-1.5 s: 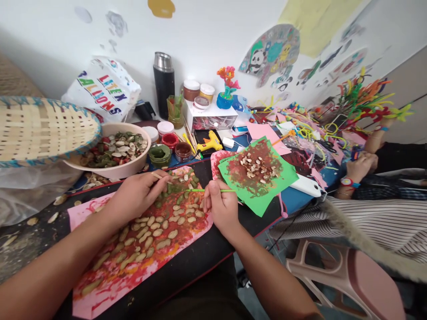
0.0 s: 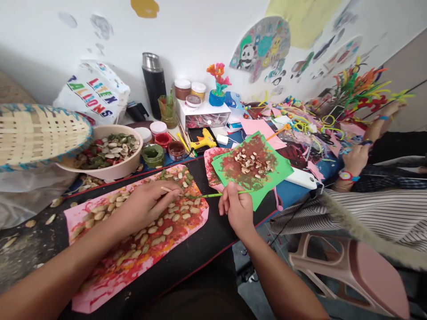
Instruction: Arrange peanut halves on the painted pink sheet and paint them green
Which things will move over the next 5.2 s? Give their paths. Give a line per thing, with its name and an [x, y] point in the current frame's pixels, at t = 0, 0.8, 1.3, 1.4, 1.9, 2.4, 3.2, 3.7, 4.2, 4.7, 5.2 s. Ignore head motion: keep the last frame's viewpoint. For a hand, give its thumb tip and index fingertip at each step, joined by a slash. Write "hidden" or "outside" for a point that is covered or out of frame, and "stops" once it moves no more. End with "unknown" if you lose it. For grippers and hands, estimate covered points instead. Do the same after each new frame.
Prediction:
green paintbrush: [220, 195] [219, 195] [220, 192] [222, 188] [174, 140] [164, 145] [220, 184] [219, 192] stops
right hand: [231, 180]/[224, 202] [227, 180]/[221, 202] [231, 177]/[226, 200] [233, 172]/[227, 197] [162, 123]/[168, 151] [148, 129]/[161, 155] [226, 169]/[223, 195] [225, 177]/[221, 200] [232, 177]/[227, 201] stops

